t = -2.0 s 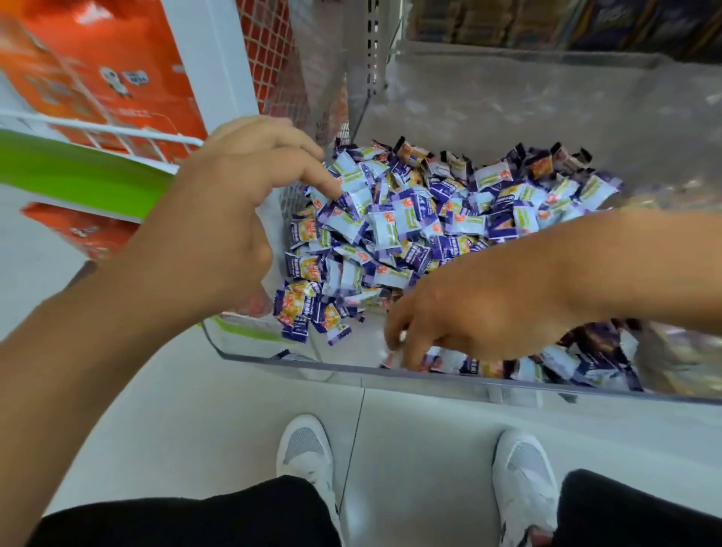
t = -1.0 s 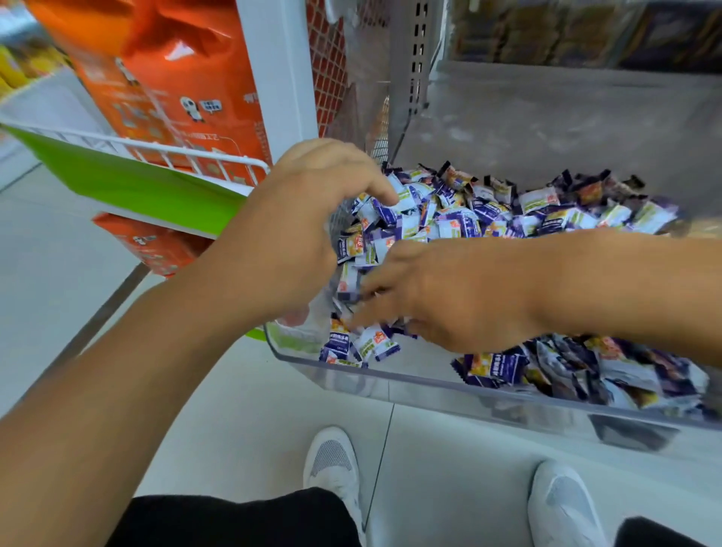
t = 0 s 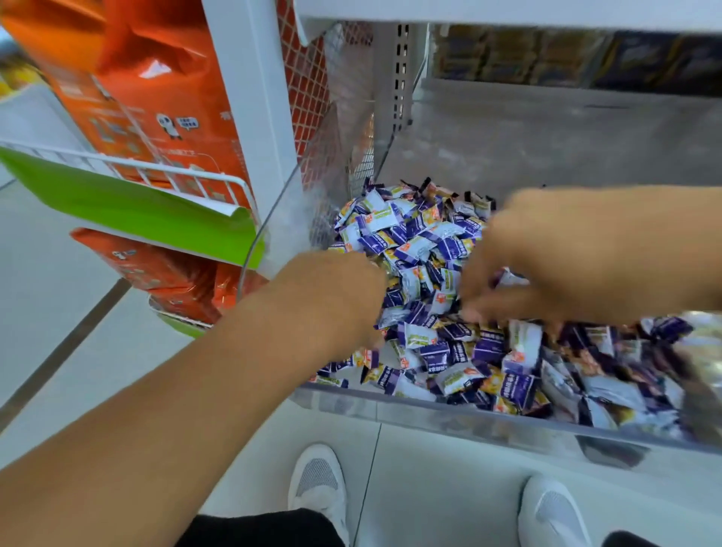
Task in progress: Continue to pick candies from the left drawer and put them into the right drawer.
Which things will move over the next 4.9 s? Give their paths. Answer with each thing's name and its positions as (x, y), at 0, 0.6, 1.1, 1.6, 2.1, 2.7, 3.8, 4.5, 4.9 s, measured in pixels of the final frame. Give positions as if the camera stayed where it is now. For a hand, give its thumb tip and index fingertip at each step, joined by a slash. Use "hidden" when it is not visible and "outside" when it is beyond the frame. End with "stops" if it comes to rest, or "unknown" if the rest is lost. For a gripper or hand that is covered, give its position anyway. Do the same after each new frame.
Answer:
gold-wrapped candy: hidden hidden hidden hidden hidden hidden (352, 173) (344, 159) (342, 160)
left hand: (386, 337)/(362, 301) (322, 292)/(341, 287) (312, 221)/(348, 214) (334, 230)/(361, 221) (363, 298)/(366, 265) (327, 243)/(355, 227) (330, 190)/(335, 182) (339, 170)/(333, 172) (337, 173)/(334, 175)
right hand: (451, 319)/(451, 319) (398, 303)/(385, 281) (373, 259)/(394, 271) (356, 330)/(361, 317) (418, 294)/(443, 288) (369, 320)/(354, 301) (329, 184)/(322, 247) (379, 275)/(359, 263) (374, 284)/(374, 267)

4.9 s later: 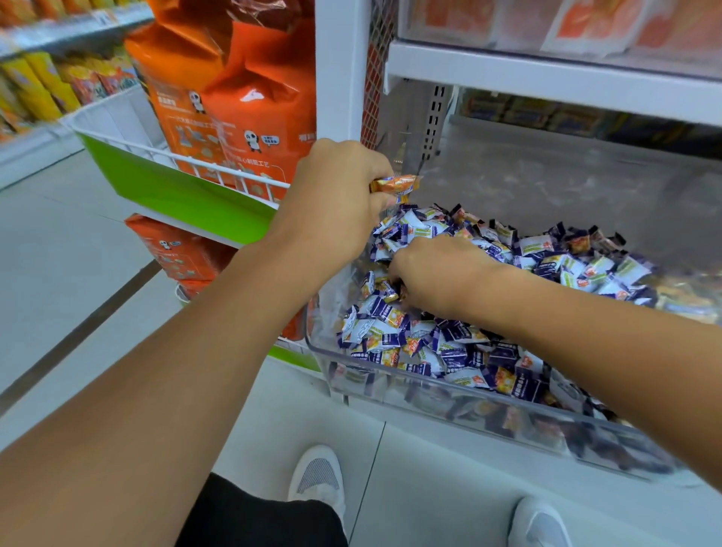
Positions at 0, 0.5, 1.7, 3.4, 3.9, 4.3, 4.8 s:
gold-wrapped candy: (396, 184) (395, 187) outside hidden hidden hidden hidden
gold-wrapped candy: hidden hidden hidden hidden (445, 260) (453, 262) (463, 265)
left hand: (390, 194)/(387, 195) (392, 197)/(392, 193) outside unknown
right hand: (403, 294)/(404, 279) (388, 300)/(407, 307) outside (415, 260)/(371, 249) (530, 342)/(465, 341) (422, 255)/(387, 264) (467, 273)/(424, 230)

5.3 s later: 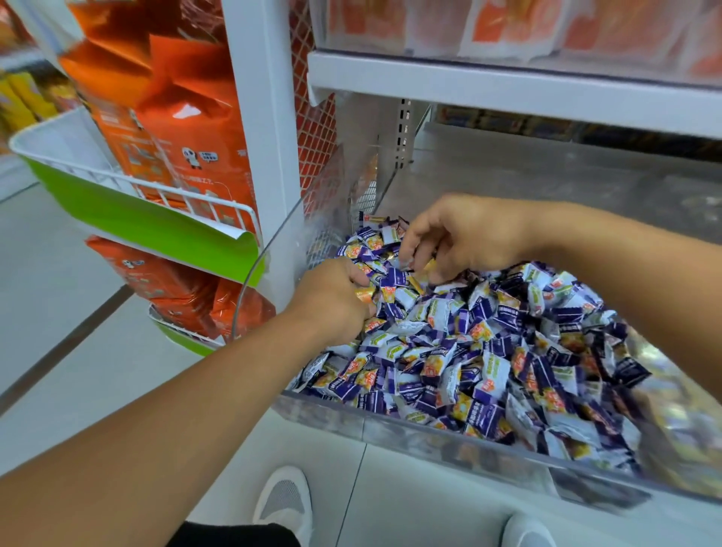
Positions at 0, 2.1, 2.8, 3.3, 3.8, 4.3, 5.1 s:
gold-wrapped candy: (365, 297) hidden hidden hidden (415, 280) (599, 233) hidden
gold-wrapped candy: (426, 271) hidden hidden hidden hidden (629, 295) hidden
left hand: (377, 307)/(369, 283) (330, 334)/(344, 342) (360, 287)/(373, 289) (417, 313)/(417, 300) (419, 279)/(416, 271) (618, 256)/(635, 209) (540, 317)/(534, 308)
right hand: (432, 280)/(407, 263) (451, 331)/(439, 343) (416, 303)/(409, 292) (476, 289)/(441, 266) (454, 267)/(449, 270) (640, 172)/(543, 223) outside

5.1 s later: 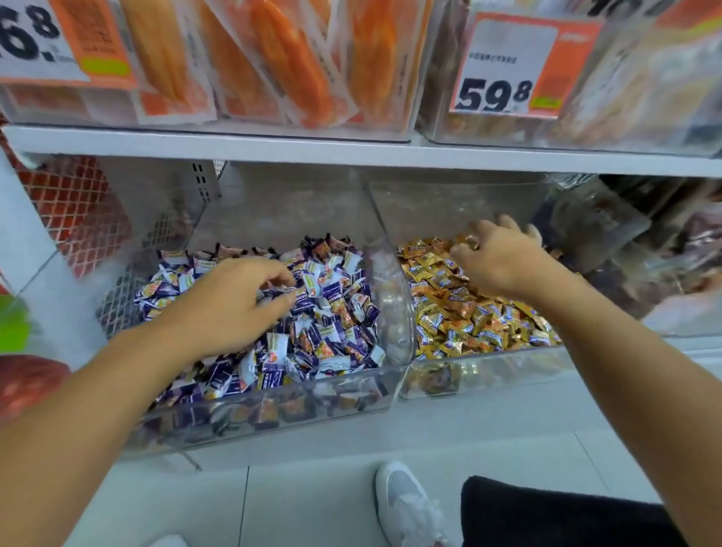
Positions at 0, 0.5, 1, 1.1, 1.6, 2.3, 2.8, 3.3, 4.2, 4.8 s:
left hand: (295, 296)/(295, 291) (205, 338)/(184, 310) (187, 327)/(169, 301) (187, 333)/(181, 318) (181, 318)/(156, 351) (187, 319)/(186, 318) (182, 339)/(175, 353) (191, 313)/(183, 295) (194, 315)/(186, 316) (198, 306)/(207, 298)
right hand: (450, 237)/(469, 242) (251, 266)/(236, 266) (260, 302)/(225, 325) (242, 285)/(217, 311) (247, 301)/(238, 308) (243, 303)/(234, 309) (212, 303)/(203, 306) (213, 249)/(232, 256) (226, 266)/(214, 285) (246, 285)/(239, 286)

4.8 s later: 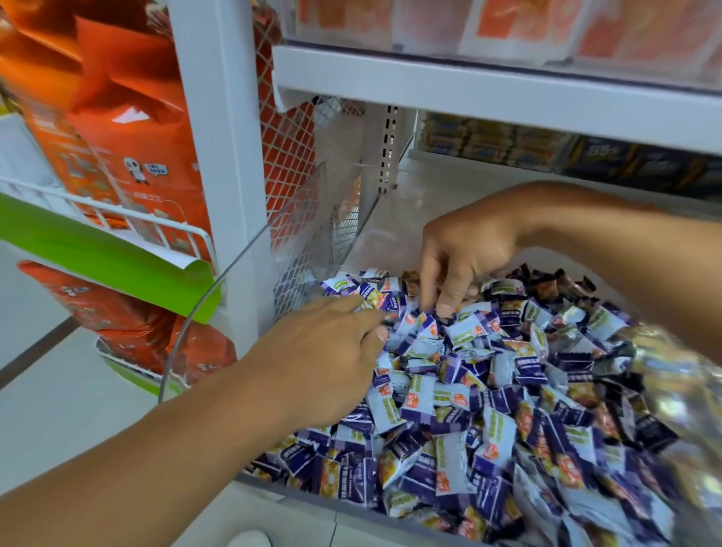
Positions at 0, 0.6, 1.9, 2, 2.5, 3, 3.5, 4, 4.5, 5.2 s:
gold-wrapped candy: (412, 282) (411, 255) hidden hidden hidden hidden hidden hidden hidden hidden
gold-wrapped candy: hidden hidden hidden hidden hidden hidden (379, 309) (379, 309) (563, 334) outside
left hand: (388, 328)/(389, 314) (370, 282)/(371, 281) (556, 344)/(565, 363) (478, 327)/(477, 307) (378, 393)/(387, 352) (375, 386)/(362, 357) (387, 362)/(375, 300) (406, 368)/(409, 327) (399, 369)/(378, 351) (567, 395)/(537, 372)
right hand: (440, 313)/(425, 308) (411, 261)/(434, 264) outside outside (389, 307)/(361, 311) (403, 307)/(354, 325) (440, 253)/(423, 298) (447, 256)/(424, 301) (374, 318)/(396, 305) outside

